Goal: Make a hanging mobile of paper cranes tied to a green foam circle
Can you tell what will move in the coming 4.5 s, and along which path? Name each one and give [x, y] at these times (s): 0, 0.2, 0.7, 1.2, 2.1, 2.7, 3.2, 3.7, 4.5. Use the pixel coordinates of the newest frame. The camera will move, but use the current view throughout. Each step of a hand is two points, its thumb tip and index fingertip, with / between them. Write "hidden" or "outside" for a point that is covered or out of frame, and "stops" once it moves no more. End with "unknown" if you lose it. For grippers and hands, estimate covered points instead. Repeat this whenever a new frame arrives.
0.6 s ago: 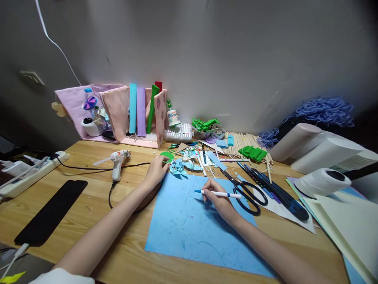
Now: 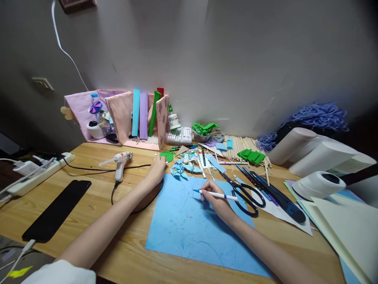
white marker with blue tip: [216, 195] [215, 197] [216, 196] [220, 200] [235, 176] [244, 163] [247, 167] [239, 166] [224, 160]
small marker cap: [158, 157] [171, 170] [188, 186] [196, 195] hidden hidden hidden hidden hidden
left hand: [166, 163]/[168, 164] [172, 171]/[174, 173] [188, 186]/[190, 189] [196, 194]/[199, 198] [245, 195]/[270, 195] unknown
right hand: [201, 189]/[202, 192] [202, 191]/[198, 186] [207, 191]/[201, 188] [213, 189]/[203, 195] [228, 168]/[225, 165] [251, 167]/[246, 168] [260, 165]/[254, 163] [240, 161]/[235, 164] [223, 161]/[217, 163]

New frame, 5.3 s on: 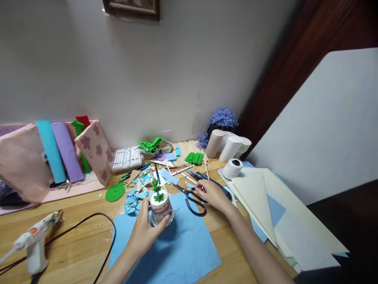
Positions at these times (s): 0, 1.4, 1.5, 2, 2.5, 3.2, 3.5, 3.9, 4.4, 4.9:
white marker with blue tip: [194, 187] [201, 176] stops
patterned paper cup with green stem: [161, 208] [175, 191] [180, 190] [189, 182] stops
white thread spool: [232, 169] [232, 166] [233, 164] [229, 154] [233, 152] [237, 163] [230, 158] [227, 152] [235, 151] [222, 164]
strand of white thread: hidden hidden hidden hidden hidden [217, 165] [216, 171] [210, 155] [214, 173] [195, 157]
left hand: [166, 214]/[158, 197] [175, 189]/[163, 182] [180, 182]/[170, 172] [226, 170]/[229, 176] [199, 154]/[202, 164] [213, 162]/[215, 163] [220, 171]/[218, 187] [200, 159]/[205, 153] [209, 186]/[209, 196] [191, 154]/[192, 151]
right hand: [198, 187]/[197, 189] [228, 164]/[235, 157] [229, 161]/[236, 155] [242, 142]/[234, 146] [238, 145]/[238, 143] [252, 149]/[228, 150] [246, 144]/[226, 146] [230, 148]/[235, 145] [251, 141]/[235, 142] [222, 156]/[223, 152]

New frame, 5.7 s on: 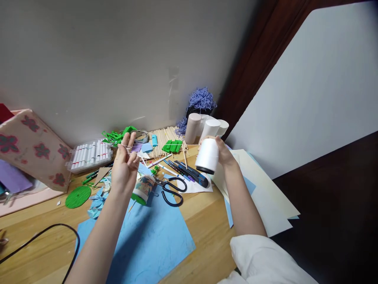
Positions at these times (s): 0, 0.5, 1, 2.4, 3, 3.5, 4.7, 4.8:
white thread spool: [207, 155] [208, 144] [208, 148] [202, 148] stops
strand of white thread: [129, 148] [163, 157] [133, 169] [189, 152] [181, 166] [188, 159] [186, 155] [184, 156]
left hand: [121, 143]/[131, 136] [154, 162]/[153, 169] [129, 163]/[115, 187] [162, 151]/[173, 154] [182, 164]/[188, 171] [162, 163]/[162, 173] [160, 157]/[167, 161] [160, 159]/[165, 161]
right hand: [214, 135]/[202, 143] [219, 129]/[214, 136] [209, 138]/[214, 139] [209, 152]/[207, 157] [185, 174]/[179, 175] [217, 158]/[217, 163] [207, 150]/[205, 156] [212, 154]/[210, 159]

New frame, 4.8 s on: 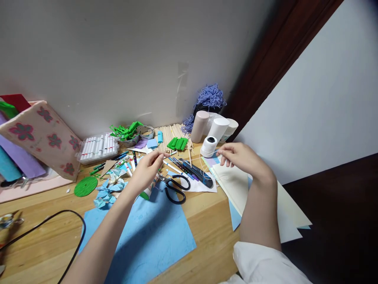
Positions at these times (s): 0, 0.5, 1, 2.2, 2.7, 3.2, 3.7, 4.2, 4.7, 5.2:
patterned paper cup with green stem: [148, 189] [148, 189] [148, 189] [150, 185] [150, 185] [141, 183] [138, 185] [139, 185] [138, 187] [130, 200]
strand of white thread: [190, 153] [180, 165] [180, 163] [167, 154] [160, 164] [158, 162] [159, 165] [162, 168] [161, 168] [158, 167]
left hand: [165, 155]/[170, 157] [180, 162]/[183, 160] [167, 162]/[165, 166] [161, 168]/[162, 161] [164, 174]/[165, 165] [152, 161]/[162, 160] [157, 165]/[167, 158] [158, 167]/[166, 162] [160, 169]/[166, 171] [143, 165]/[149, 172]
right hand: [219, 153]/[217, 158] [179, 168]/[174, 164] [194, 164]/[194, 168] [180, 151]/[174, 154] [164, 164]/[158, 162] [163, 164]/[159, 164] [162, 169]/[160, 172] [162, 171]/[163, 178] [162, 172]/[158, 175] [163, 171]/[164, 173]

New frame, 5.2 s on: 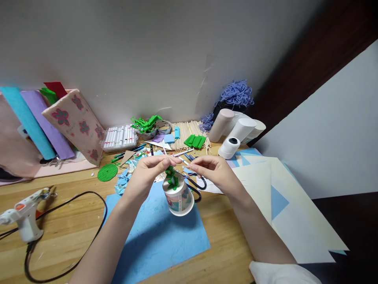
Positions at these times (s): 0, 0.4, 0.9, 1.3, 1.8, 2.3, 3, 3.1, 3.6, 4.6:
patterned paper cup with green stem: [178, 196] [161, 192] [163, 194] [163, 195] [161, 194] [160, 193] [180, 150] [182, 149] [184, 149] [157, 159]
strand of white thread: [184, 163] [167, 162] [165, 168] [165, 168] [162, 167] [164, 167] [211, 157] [210, 157] [203, 160] [199, 163]
left hand: [171, 159]/[175, 167] [133, 151]/[140, 157] [136, 153]/[142, 161] [130, 153]/[138, 160] [128, 151]/[135, 159] [129, 150]/[137, 157] [170, 122]/[172, 124] [172, 124]/[174, 125] [177, 125]/[175, 132] [200, 161]/[200, 162]
right hand: [189, 167]/[188, 169] [184, 170]/[185, 173] [176, 178]/[175, 178] [179, 169]/[179, 169] [175, 179]/[178, 180] [176, 178]/[179, 180] [216, 154]/[216, 156] [215, 154]/[215, 156] [206, 154]/[207, 158] [197, 156]/[196, 159]

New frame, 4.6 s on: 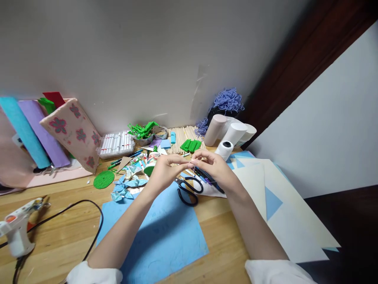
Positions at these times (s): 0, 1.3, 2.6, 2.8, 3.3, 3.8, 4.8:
strand of white thread: [194, 166] [204, 165] [203, 162] [186, 168] [145, 203] [145, 220] [143, 227]
left hand: [195, 165]/[196, 165] [204, 180]/[203, 180] [193, 176]/[192, 177] [172, 183]/[172, 185] [126, 215]/[128, 219] [124, 225]/[122, 229] [117, 231]/[116, 240]
right hand: [192, 160]/[192, 162] [209, 147]/[209, 149] [216, 146]/[222, 143] [199, 156]/[205, 153] [160, 194]/[164, 192] [164, 211]/[162, 213] [160, 220]/[152, 223]

